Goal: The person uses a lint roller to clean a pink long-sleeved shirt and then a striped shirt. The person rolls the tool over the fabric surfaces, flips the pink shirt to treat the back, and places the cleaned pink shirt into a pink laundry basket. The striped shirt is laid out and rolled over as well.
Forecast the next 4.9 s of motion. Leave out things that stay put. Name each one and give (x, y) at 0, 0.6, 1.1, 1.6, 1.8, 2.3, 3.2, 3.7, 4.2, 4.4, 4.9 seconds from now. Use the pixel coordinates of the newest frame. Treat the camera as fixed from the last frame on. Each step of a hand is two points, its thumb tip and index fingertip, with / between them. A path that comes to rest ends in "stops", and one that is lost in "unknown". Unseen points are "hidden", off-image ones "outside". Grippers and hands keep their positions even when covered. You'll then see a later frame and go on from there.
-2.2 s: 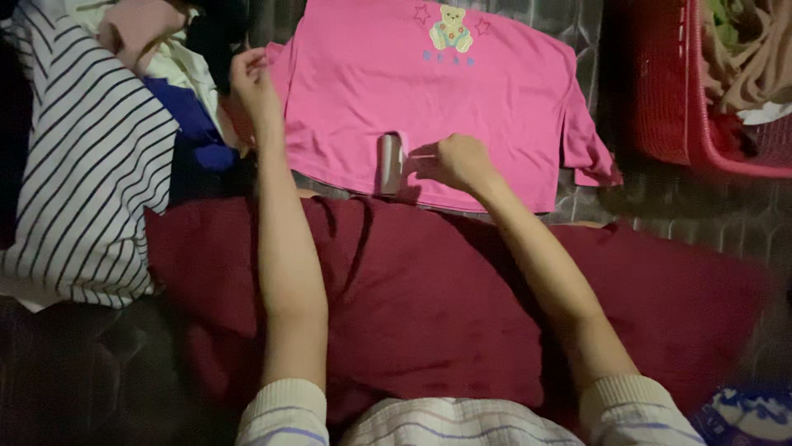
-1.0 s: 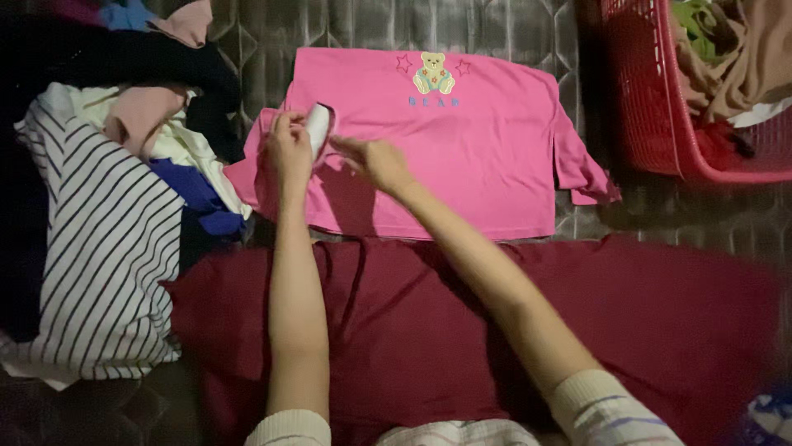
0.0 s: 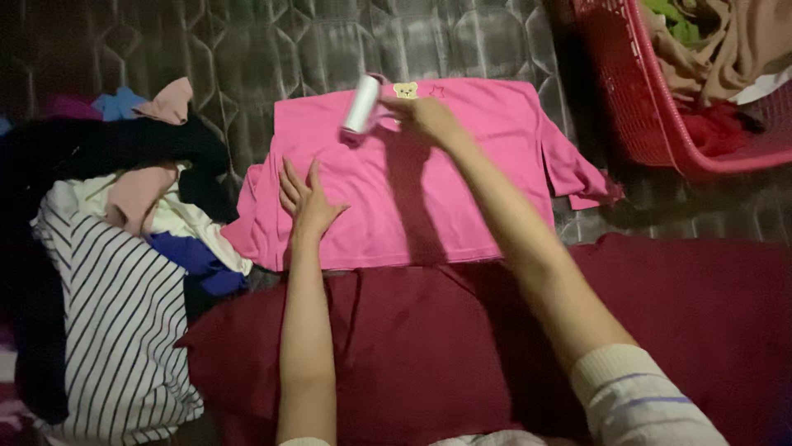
pink long-sleeved shirt with bear print: (408, 176) (425, 172) (489, 214) (403, 212) (450, 175) (737, 58) (719, 63) (745, 60) (753, 51) stops
pink lint roller: (368, 108) (555, 145) (553, 154) stops
left hand: (346, 203)/(313, 157) (306, 166)/(301, 164) (303, 177)/(322, 143) (290, 144)/(287, 136) (334, 160)/(333, 149) (451, 195)/(453, 182) (430, 227)/(423, 216) (421, 230)/(413, 222) (417, 227)/(412, 220) stops
right hand: (400, 126)/(387, 101) (582, 162)/(580, 132) (494, 188)/(511, 116) (415, 228)/(401, 213) (493, 138)/(482, 119) (594, 109)/(580, 101) (556, 156)/(565, 143) (679, 92)/(698, 76) (548, 101)/(551, 69) (564, 75)/(578, 44) (738, 58)/(748, 20)

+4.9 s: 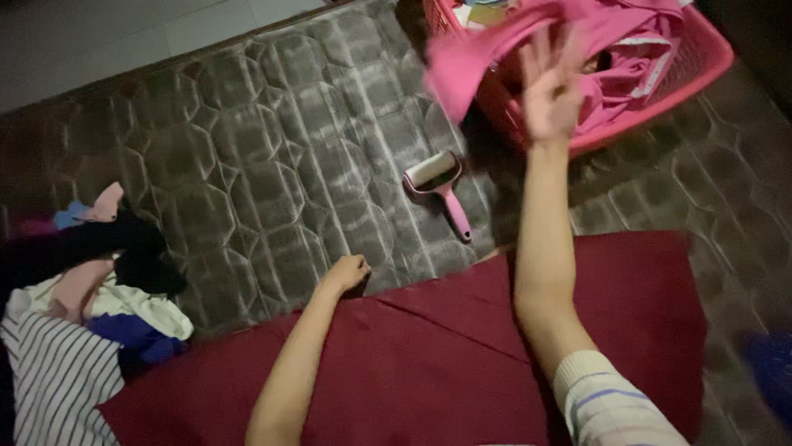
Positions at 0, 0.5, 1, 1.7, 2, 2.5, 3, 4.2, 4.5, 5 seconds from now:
pink long-sleeved shirt with bear print: (594, 56) (500, 131) stops
black and white striped shirt: (59, 378) (59, 378) (59, 378) (82, 392) (15, 438) (236, 265) (319, 202) (312, 297) (304, 259) (268, 250)
left hand: (369, 266)/(364, 266) (368, 260)/(363, 256) (276, 249)/(259, 238) (91, 348)/(42, 361) (35, 419)/outside (346, 289)/(311, 261) (278, 272)/(275, 260) (296, 238)/(286, 222) (243, 226)/(224, 223) (166, 258)/(172, 239)
right hand: (551, 73)/(554, 43) (393, 187)/(385, 175) (369, 271)/(349, 235) (332, 265)/(310, 244) (272, 292)/(254, 274) (294, 241)/(276, 231) (371, 157)/(345, 148) (304, 231)/(272, 189) (297, 262)/(284, 205) (317, 216)/(306, 198)

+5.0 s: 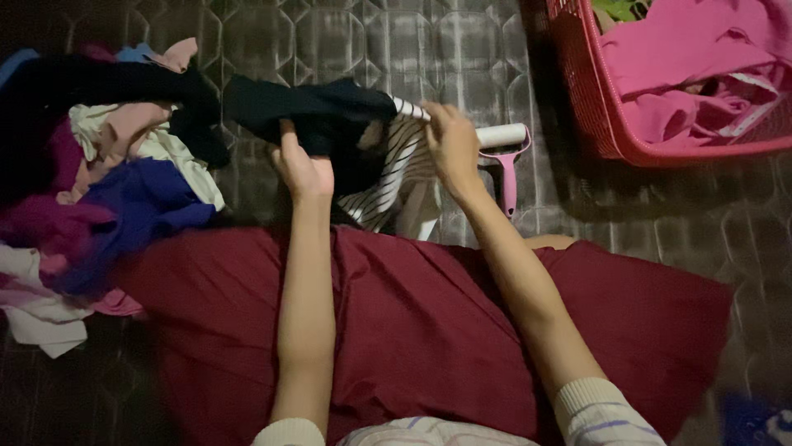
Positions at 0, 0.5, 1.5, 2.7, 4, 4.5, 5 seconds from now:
pink lint roller: (502, 145) (502, 145) (502, 145) (502, 145) (518, 150) (546, 96) (482, 120)
black and white striped shirt: (371, 149) (356, 147) (426, 116) (384, 149) (389, 169) stops
left hand: (285, 121)/(292, 107) (285, 125)/(298, 111) (282, 123)/(293, 139) (325, 186)/(306, 184) (317, 178)/(288, 154) (348, 173)/(348, 155) (361, 129)/(346, 123)
right hand: (427, 131)/(424, 109) (392, 188)/(410, 142) (575, 63)/(537, 43) (459, 192)/(441, 189) (510, 169)/(525, 157) (533, 133)/(548, 132) (475, 156)/(484, 149)

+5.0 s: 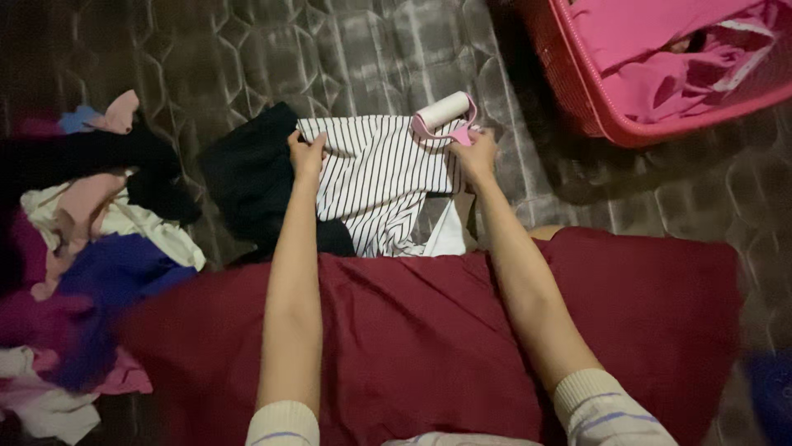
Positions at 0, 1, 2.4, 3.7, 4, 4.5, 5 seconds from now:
pink lint roller: (447, 120) (504, 111) (536, 158) stops
black and white striped shirt: (359, 180) (367, 163) (383, 169) (393, 194) (405, 198) (363, 202) (330, 232)
left hand: (323, 137)/(306, 132) (416, 206)/(411, 182) (398, 178)/(406, 165) (385, 148)/(385, 133) (344, 164)/(336, 144) (244, 169)/(243, 169) (309, 232)/(282, 219)
right hand: (451, 145)/(460, 134) (497, 134)/(510, 128) (466, 126)/(469, 114) (459, 136)/(461, 131) (478, 161)/(475, 128) (444, 131)/(452, 117) (362, 237)/(357, 232)

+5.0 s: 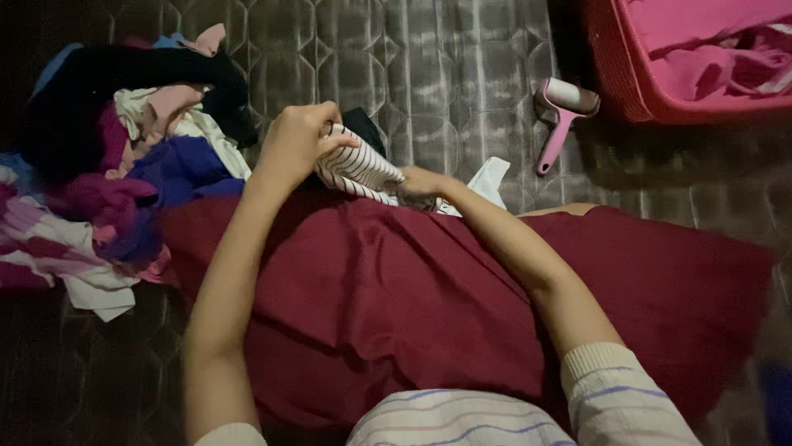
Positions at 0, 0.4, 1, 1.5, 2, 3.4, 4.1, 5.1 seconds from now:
pink lint roller: (567, 105) (567, 105) (567, 105) (567, 105) (567, 105) (567, 105) (554, 97) (500, 76)
black and white striped shirt: (365, 171) (363, 162) (428, 168) (402, 182) (409, 187) (398, 154) (412, 157) (412, 157)
left hand: (352, 135)/(332, 122) (315, 139)/(294, 115) (373, 152)/(376, 137) (345, 214)/(320, 191) (403, 175)/(417, 153) (352, 128)/(351, 121) (340, 149)/(326, 139) (411, 195)/(390, 143)
right hand: (391, 189)/(387, 187) (414, 154)/(399, 139) (525, 130)/(511, 105) (479, 134)/(442, 121) (466, 163)/(419, 169) (438, 132)/(452, 103) (540, 130)/(570, 111) (488, 118)/(496, 98)

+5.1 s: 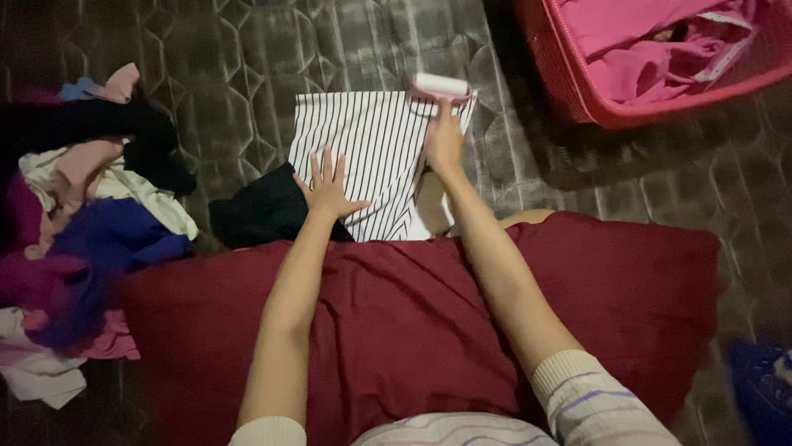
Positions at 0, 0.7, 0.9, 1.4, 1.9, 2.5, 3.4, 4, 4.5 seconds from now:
pink lint roller: (442, 92) (432, 112) (446, 89) (404, 151) (415, 154) (461, 130) (455, 139) (458, 146) (437, 112)
left hand: (369, 208)/(339, 155) (367, 216)/(337, 160) (366, 216)/(337, 159) (368, 216)/(337, 160) (367, 218)/(335, 161) (368, 216)/(336, 159) (367, 220)/(337, 163) (367, 220)/(335, 165) (357, 212)/(343, 173)
right hand: (437, 122)/(443, 101) (447, 122)/(451, 111) (447, 121)/(457, 98) (433, 151)/(427, 140) (441, 155)/(451, 153) (472, 135)/(488, 136) (462, 130)/(481, 141) (475, 131)/(496, 148) (449, 110)/(457, 100)

